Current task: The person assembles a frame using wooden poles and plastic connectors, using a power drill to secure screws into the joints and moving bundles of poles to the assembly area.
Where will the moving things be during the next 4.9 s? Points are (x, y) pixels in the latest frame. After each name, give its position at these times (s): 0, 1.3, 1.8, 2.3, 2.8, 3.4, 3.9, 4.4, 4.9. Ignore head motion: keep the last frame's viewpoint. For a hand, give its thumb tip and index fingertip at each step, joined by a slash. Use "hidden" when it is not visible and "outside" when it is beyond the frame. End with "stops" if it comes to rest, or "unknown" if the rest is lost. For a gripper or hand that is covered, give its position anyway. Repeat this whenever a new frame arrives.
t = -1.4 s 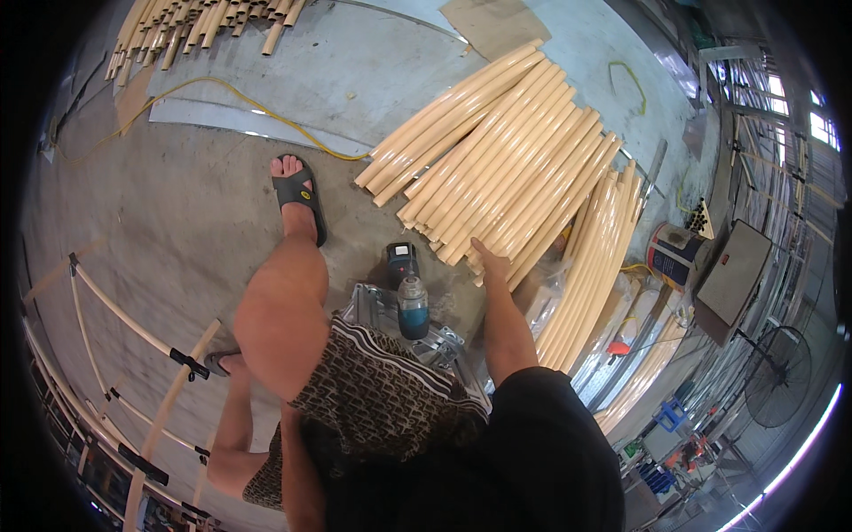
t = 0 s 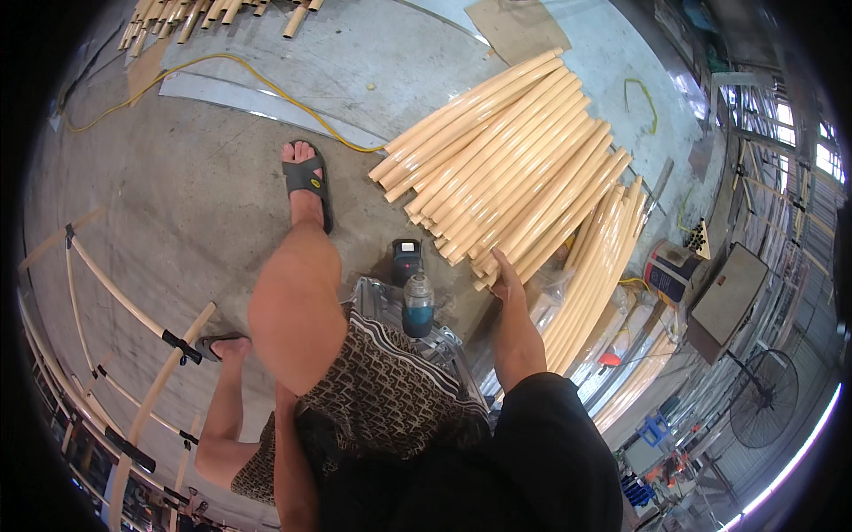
bundle of beige poles: (549, 219) (542, 194) (541, 180) (572, 188) (437, 173) (145, 244) (179, 247) (309, 244) (343, 255)
left hand: (299, 371)/(300, 362) (290, 372)/(294, 358) (297, 362)/(291, 354) (307, 343)/(298, 338) (232, 317)/(251, 285) (92, 369)/(88, 308) (187, 320)/(183, 287) (334, 326)/(338, 309) (350, 335)/(347, 329)
right hand: (494, 249)/(485, 249) (508, 229)/(492, 212) (521, 210)/(502, 188) (583, 208)/(559, 190) (503, 460)/(382, 363) (253, 378)/(232, 348) (109, 310)/(116, 255) (231, 276)/(250, 253) (319, 294)/(336, 268)

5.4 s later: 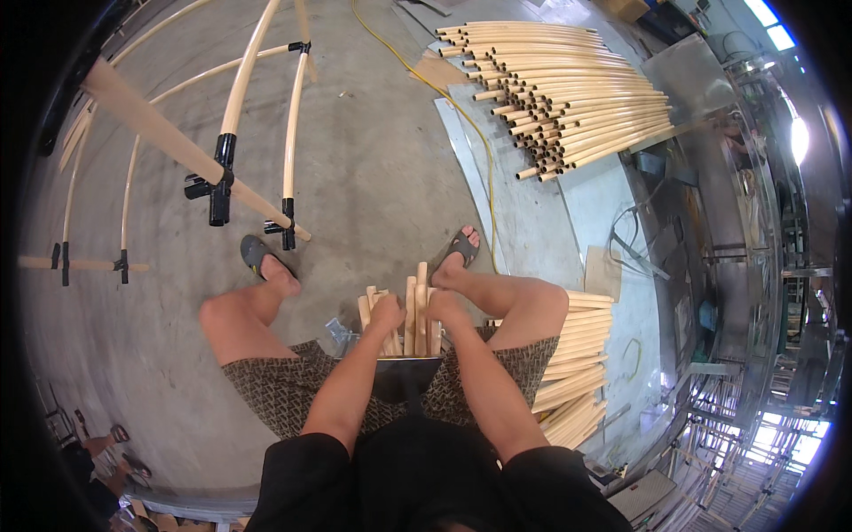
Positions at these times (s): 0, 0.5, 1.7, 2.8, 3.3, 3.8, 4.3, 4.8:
bundle of beige poles: (421, 317) (357, 337) stops
teal cordless drill: hidden hidden hidden (469, 230) (364, 261) (353, 258) stops
single beige pole: hidden hidden (358, 328) (312, 241) (297, 300) (296, 309) stops
left hand: (399, 309)/(396, 302) (436, 286)/(429, 259) (360, 308)/(348, 303) (321, 273)/(309, 276) (308, 323)/(303, 335) (310, 320)/(307, 336) (309, 320)/(303, 334) (311, 309)/(306, 326)
right hand: (429, 312)/(434, 303) (548, 350)/(560, 345) (495, 365)/(496, 365) (482, 204)/(504, 188) (355, 249)/(368, 253) (345, 252)/(356, 254) stops

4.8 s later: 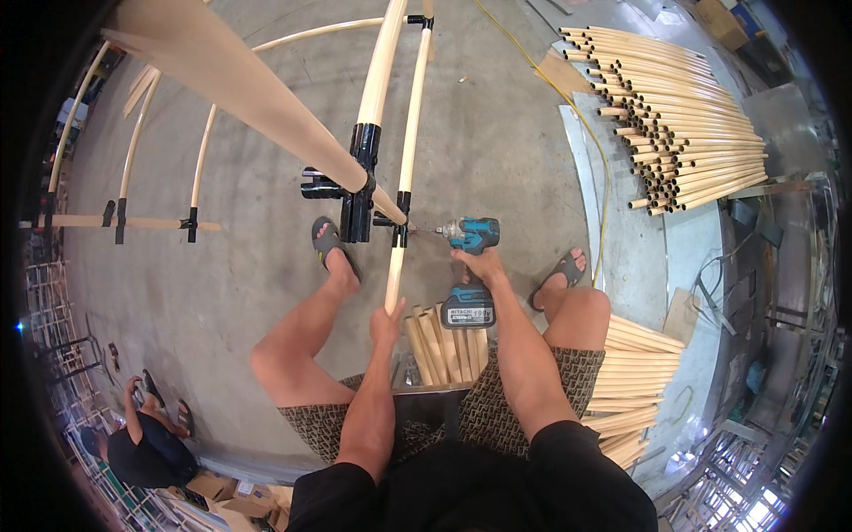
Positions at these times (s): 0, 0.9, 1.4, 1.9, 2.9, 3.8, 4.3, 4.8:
teal cordless drill: (470, 265) (462, 260) (451, 264) (455, 265) (476, 242) (449, 227) (452, 222) (461, 198)
single beige pole: hidden hidden hidden hidden (190, 405) (291, 337) (299, 324) (307, 329)
left hand: (402, 300)/(393, 315) (400, 296)/(390, 311) (392, 297)/(380, 311) (412, 320)/(404, 317) (174, 522)/(129, 370) (319, 301)/(314, 291) (324, 280)/(318, 271) (328, 282)/(314, 273)
right hand: (454, 252)/(463, 256) (446, 251)/(454, 257) (439, 253)/(445, 258) (442, 251)/(452, 258) (463, 228)/(472, 235) (424, 221)/(436, 213) (428, 220)/(440, 209) (441, 212)/(448, 185)

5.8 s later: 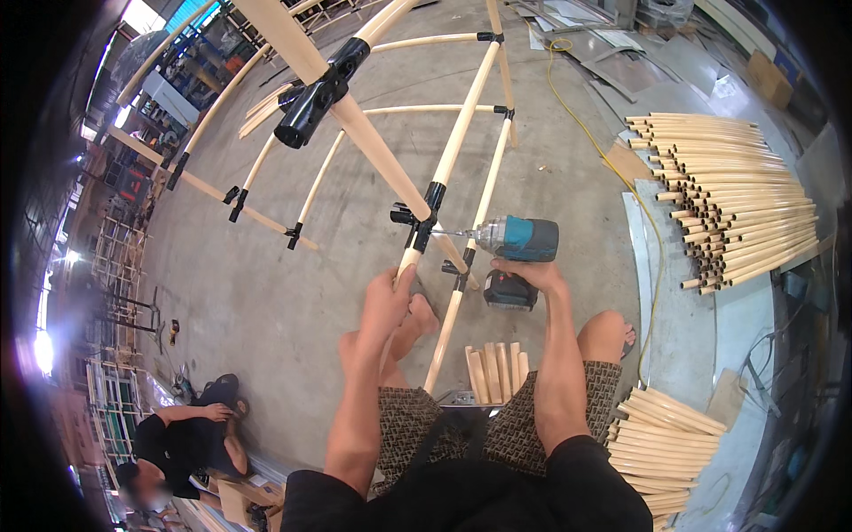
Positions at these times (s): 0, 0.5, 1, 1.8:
single beige pole: (386, 326) (389, 325) (391, 327) (384, 354)
left hand: (411, 271)/(406, 277) (418, 269)/(408, 274) (420, 271)/(409, 273) (493, 381)/(483, 381)

